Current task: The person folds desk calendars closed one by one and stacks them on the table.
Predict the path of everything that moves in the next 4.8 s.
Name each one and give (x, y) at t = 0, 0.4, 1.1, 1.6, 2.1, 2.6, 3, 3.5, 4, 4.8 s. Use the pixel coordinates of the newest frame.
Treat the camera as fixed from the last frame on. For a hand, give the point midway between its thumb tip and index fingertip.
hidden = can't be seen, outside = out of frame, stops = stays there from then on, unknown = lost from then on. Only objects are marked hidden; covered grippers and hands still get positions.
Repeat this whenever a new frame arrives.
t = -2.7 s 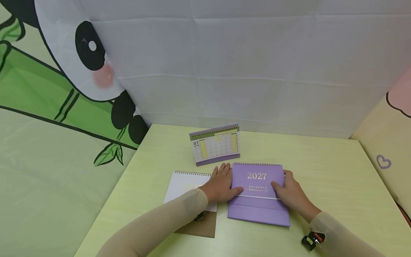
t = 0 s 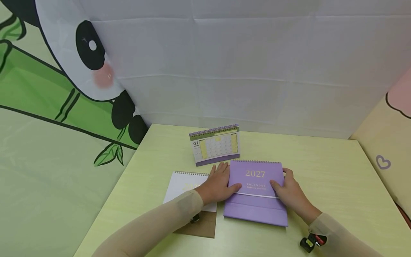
purple 2027 desk calendar: (256, 192) (254, 192) (251, 192) (249, 194) (246, 194) (244, 194) (242, 194) (238, 195) (236, 195) (232, 197)
right hand: (272, 173) (270, 173) (267, 174) (264, 175) (263, 177) (261, 177) (258, 178) (254, 178) (252, 178) (248, 179)

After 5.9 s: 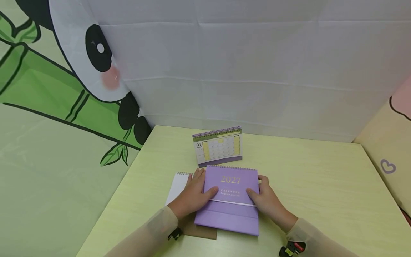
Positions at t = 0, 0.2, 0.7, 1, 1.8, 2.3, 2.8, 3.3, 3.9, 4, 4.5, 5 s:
purple 2027 desk calendar: (229, 199) (228, 199) (226, 198) (225, 199) (218, 201) (215, 202) (212, 202) (208, 202) (203, 202) (201, 202) (201, 201) (198, 200)
left hand: (207, 177) (206, 177) (203, 176) (203, 176) (197, 177) (195, 177) (193, 178) (189, 177) (183, 177) stops
right hand: (246, 182) (245, 182) (242, 182) (241, 183) (235, 186) (232, 186) (229, 187) (225, 188) (220, 191) (219, 191) stops

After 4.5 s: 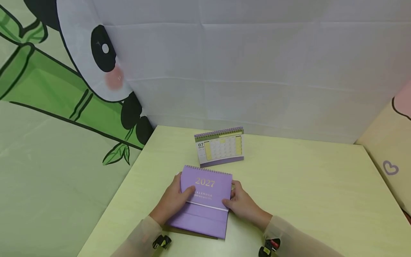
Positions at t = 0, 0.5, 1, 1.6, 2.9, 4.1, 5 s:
left hand: (183, 177) (181, 176) (179, 175) (175, 174) (175, 181) (175, 180) (185, 149)
right hand: (221, 189) (218, 189) (216, 187) (214, 186) (213, 188) (217, 185) (237, 155)

